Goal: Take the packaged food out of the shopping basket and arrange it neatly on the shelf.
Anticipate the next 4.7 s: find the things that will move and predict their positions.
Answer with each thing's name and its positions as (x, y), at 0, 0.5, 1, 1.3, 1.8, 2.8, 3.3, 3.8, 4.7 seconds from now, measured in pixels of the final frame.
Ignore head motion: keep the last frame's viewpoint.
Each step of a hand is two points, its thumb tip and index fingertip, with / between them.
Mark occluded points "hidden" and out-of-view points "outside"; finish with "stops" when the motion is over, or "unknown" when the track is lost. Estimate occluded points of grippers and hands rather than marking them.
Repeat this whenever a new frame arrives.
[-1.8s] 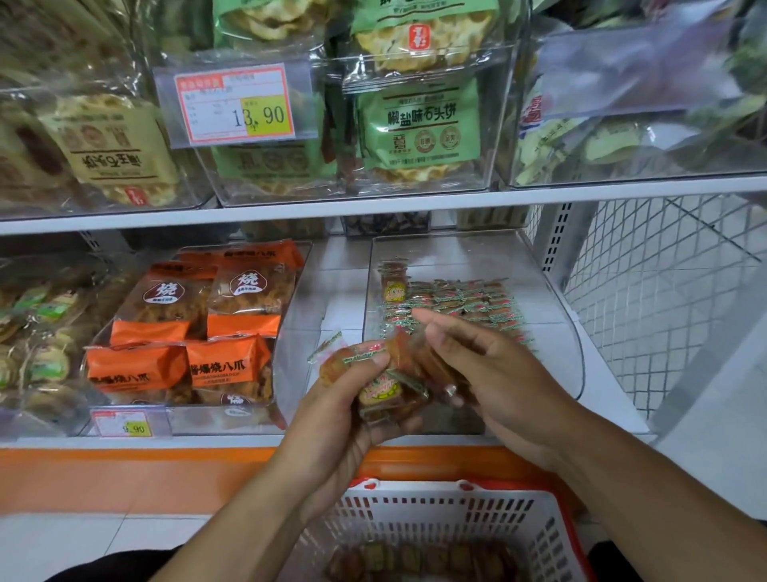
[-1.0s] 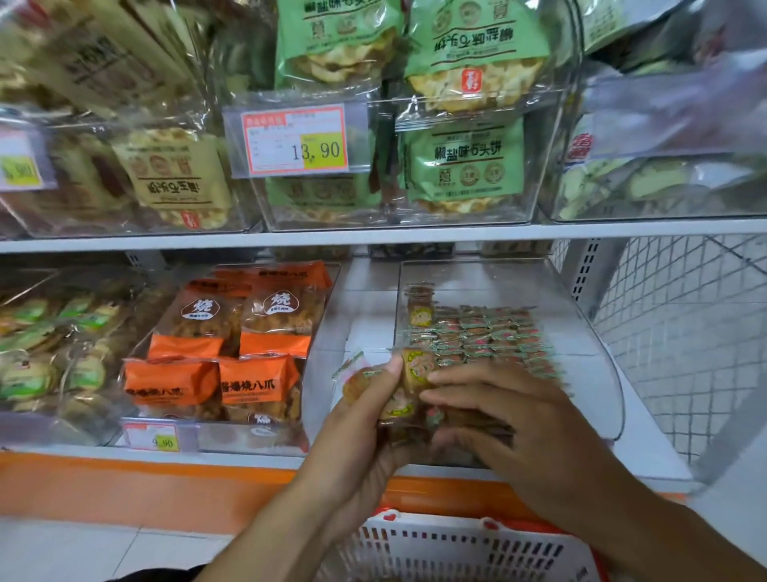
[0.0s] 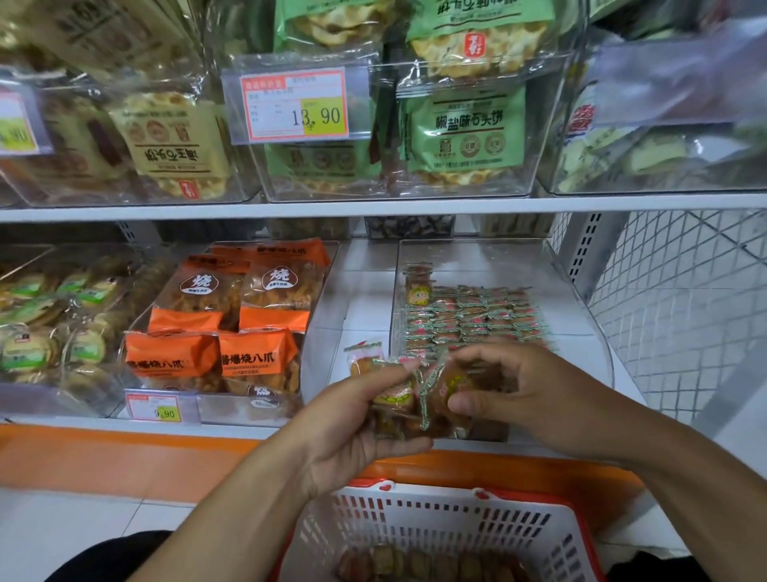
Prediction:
bunch of small wrapped cakes: (389, 390) (381, 370) (371, 350) (381, 337) (395, 341) (401, 347) (410, 358) (401, 368) (396, 379)
small stack of yellow-label wrapped cakes: (453, 391) (442, 376) (433, 373) (455, 322) (422, 298) (405, 299) stops
few small wrapped cakes: hidden hidden hidden hidden hidden hidden (452, 323) (453, 338) (447, 371)
left hand: (421, 374)/(439, 379) (398, 325)/(419, 335) (404, 343)/(403, 330) (403, 325)/(407, 332) (412, 323)/(420, 322) (407, 317)/(425, 317) (406, 351)/(407, 313) (409, 352)/(426, 349) (419, 368)/(429, 368)
right hand: (447, 400)/(434, 362) (438, 377)/(417, 365) (435, 375)/(409, 366) (450, 325)/(447, 311) (427, 308)/(444, 271) (419, 348)/(403, 296) (446, 337)/(454, 290) (454, 340)/(442, 325) (452, 391)/(433, 329)

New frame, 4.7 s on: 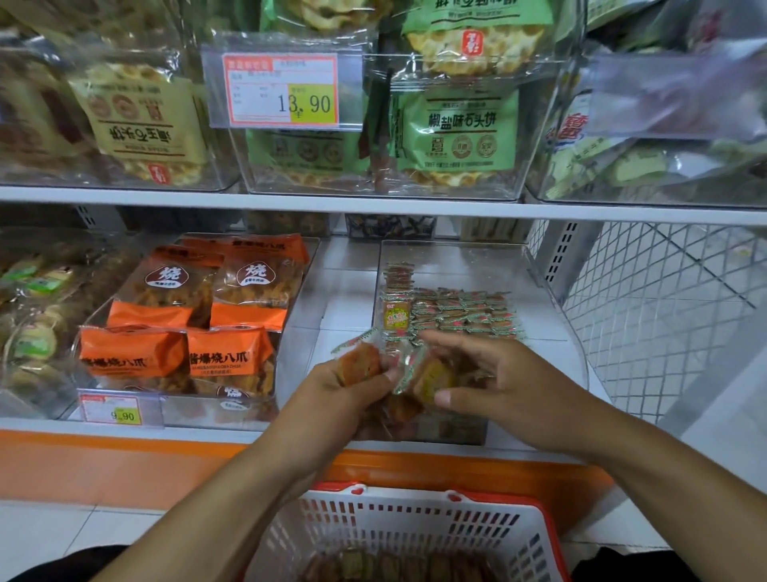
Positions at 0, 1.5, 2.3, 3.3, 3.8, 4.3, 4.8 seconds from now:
bunch of small wrapped cakes: (378, 382) (414, 362) (403, 352) (404, 351) (405, 356) (404, 343) (420, 346)
few small wrapped cakes: (429, 374) (423, 283) stops
left hand: (401, 371)/(412, 371) (431, 358)/(438, 354) (401, 372)/(398, 306) (401, 343)/(410, 332) (396, 343)/(412, 338) (387, 330)/(405, 319) (387, 344)/(417, 342)
right hand: (433, 395)/(416, 331) (430, 267)/(434, 256) (434, 355)/(413, 347) (431, 339)/(431, 312) (431, 344)/(408, 333) (435, 330)/(413, 330) (449, 317)/(429, 316)

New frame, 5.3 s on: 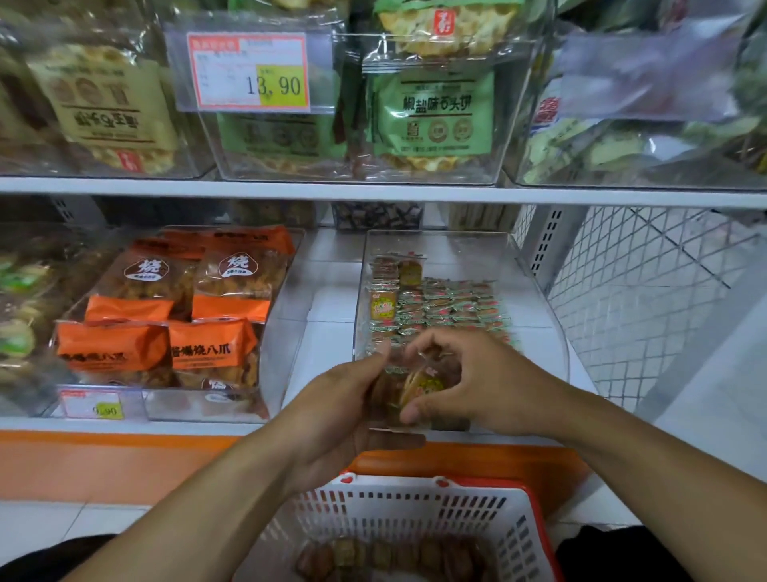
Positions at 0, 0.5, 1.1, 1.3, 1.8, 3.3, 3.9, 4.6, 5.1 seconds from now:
bunch of small wrapped cakes: (413, 386) (423, 374) (438, 297) (417, 279) (413, 286) (410, 293) stops
handful of yellow-label wrapped cakes: hidden hidden hidden hidden hidden hidden (398, 568) outside (389, 565)
handful of small wrapped cakes: hidden hidden hidden hidden hidden (348, 581) outside outside outside
left hand: (392, 339)/(430, 368) (422, 324)/(461, 348) (452, 338)/(450, 316) (448, 397)/(436, 340) (452, 402)/(431, 341) outside/(330, 569) outside/(318, 545) outside/(370, 566) (345, 572)/outside
right hand: (397, 419)/(395, 356) (407, 423)/(404, 351) (434, 334)/(437, 291) (412, 309)/(421, 263) (412, 292)/(432, 253) (394, 554)/(381, 551) (362, 547)/(386, 506) outside (379, 563)/(363, 545)

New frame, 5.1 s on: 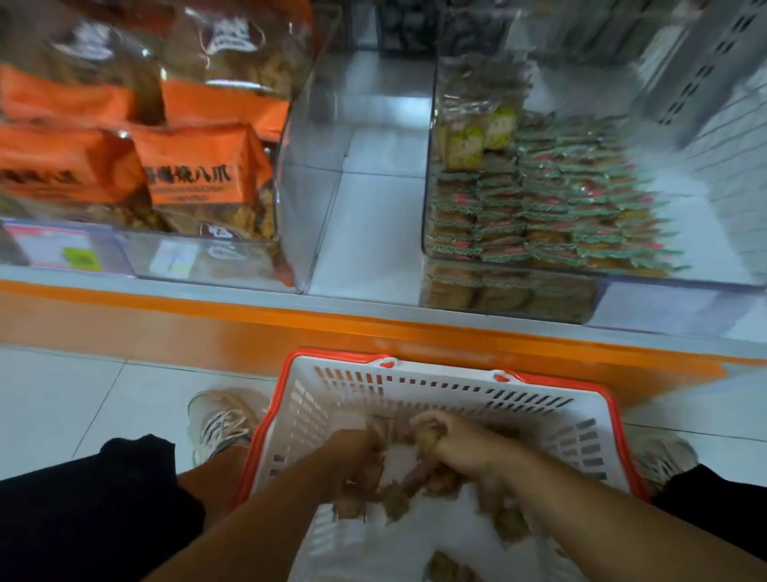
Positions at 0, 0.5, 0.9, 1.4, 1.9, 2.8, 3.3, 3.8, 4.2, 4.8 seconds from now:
handful of yellow-label wrapped cakes: (431, 450) (538, 224) (628, 108) (702, 91) (656, 104) (629, 97) (655, 112) (684, 115) (672, 82) (580, 190)
handful of small wrapped cakes: (362, 480) (418, 332) (504, 217) (519, 161) (496, 138) (489, 119) (495, 97) (509, 130) (499, 121) (478, 169)
left hand: (383, 449)/(383, 459) (433, 334)/(440, 318) (566, 159)/(567, 166) (592, 126)/(564, 125) (548, 119)/(537, 100) (545, 105)/(550, 79) (557, 85)/(533, 53) outside/(591, 69) (543, 77)/(563, 81) (542, 114)/(542, 153)
right hand: (421, 447)/(404, 428) (501, 285)/(480, 148) (561, 152)/outside (673, 27)/(636, 10) (675, 40)/(615, 62) (680, 62)/(589, 93) (662, 58)/(579, 71) (614, 180)/(663, 43) (735, 31)/(632, 50) (582, 191)/(531, 186)

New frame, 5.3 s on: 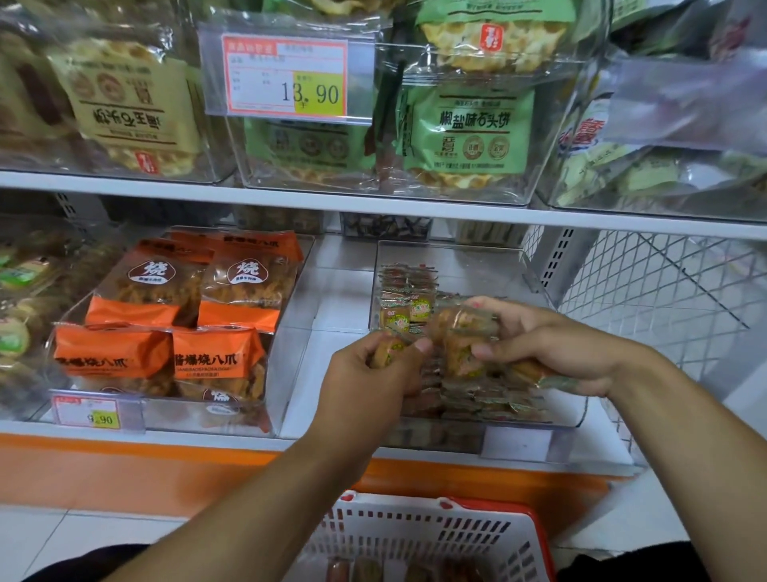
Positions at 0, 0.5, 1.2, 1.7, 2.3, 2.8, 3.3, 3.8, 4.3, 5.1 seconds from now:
handful of yellow-label wrapped cakes: (465, 342) (426, 319) (425, 321) (427, 328) stops
handful of small wrapped cakes: (398, 366) (419, 371) (421, 377) (423, 392) (414, 405) (414, 399) (417, 416) (423, 378) (411, 378) (402, 357)
left hand: (423, 341)/(427, 357) (448, 351)/(449, 359) (447, 354)/(455, 357) (460, 390)/(450, 392) (386, 329)/(448, 379) (396, 340)/(433, 384) (385, 337)/(443, 397) (383, 342)/(397, 310) (373, 327)/(413, 334) (357, 323)/(367, 310)
right hand: (471, 355)/(439, 318) (416, 322)/(432, 291) (421, 338)/(432, 281) (430, 312)/(420, 341) (447, 397)/(446, 399) (426, 401)/(426, 335) (428, 434)/(421, 377) (461, 396)/(434, 352) (414, 419)/(411, 336) (430, 405)/(429, 347)

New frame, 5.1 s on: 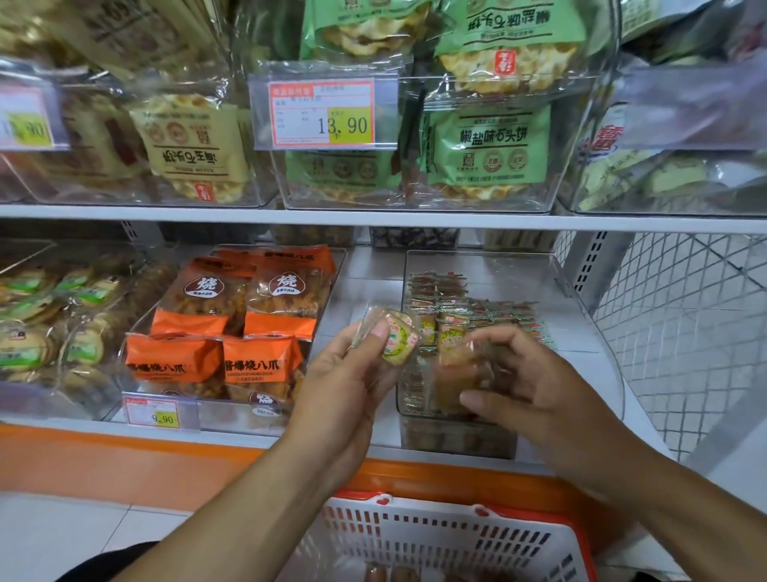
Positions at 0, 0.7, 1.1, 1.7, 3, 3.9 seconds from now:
handful of small wrapped cakes: (431, 360) (444, 364) (456, 379) (507, 311) (481, 296) (479, 312)
left hand: (388, 329)/(397, 317) (411, 333)/(449, 340) (426, 323)/(457, 349) (488, 316)/(494, 329) (483, 383)/(466, 341) outside
right hand: (459, 406)/(456, 349) (452, 392)/(449, 322) (450, 412)/(445, 328) (490, 337)/(496, 291) (480, 312)/(466, 277) outside/(467, 577)

